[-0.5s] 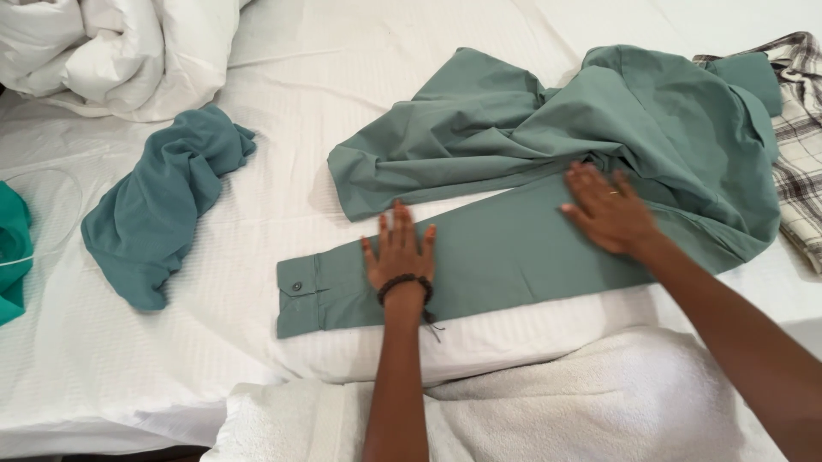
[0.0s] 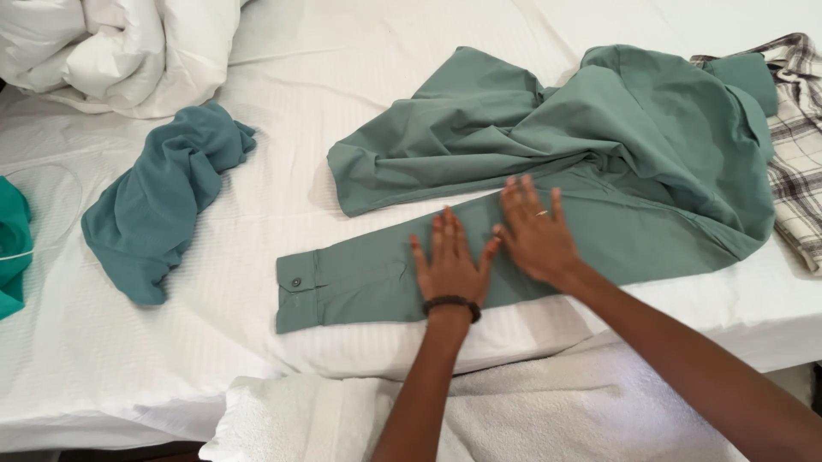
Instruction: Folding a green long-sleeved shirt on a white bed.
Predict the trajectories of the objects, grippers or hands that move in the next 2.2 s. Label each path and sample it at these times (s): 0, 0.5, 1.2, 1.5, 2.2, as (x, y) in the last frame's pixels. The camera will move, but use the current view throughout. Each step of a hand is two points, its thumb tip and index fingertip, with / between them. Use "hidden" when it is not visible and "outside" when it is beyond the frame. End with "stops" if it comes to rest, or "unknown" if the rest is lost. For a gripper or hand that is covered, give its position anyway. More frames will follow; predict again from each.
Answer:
left hand: (494, 243)/(452, 214) (405, 236)/(366, 227) (414, 239)/(368, 226) (440, 237)/(404, 211) (478, 258)/(454, 228)
right hand: (501, 227)/(514, 186) (491, 244)/(492, 207) (478, 257)/(471, 217) (525, 227)/(525, 185) (502, 283)/(496, 232)

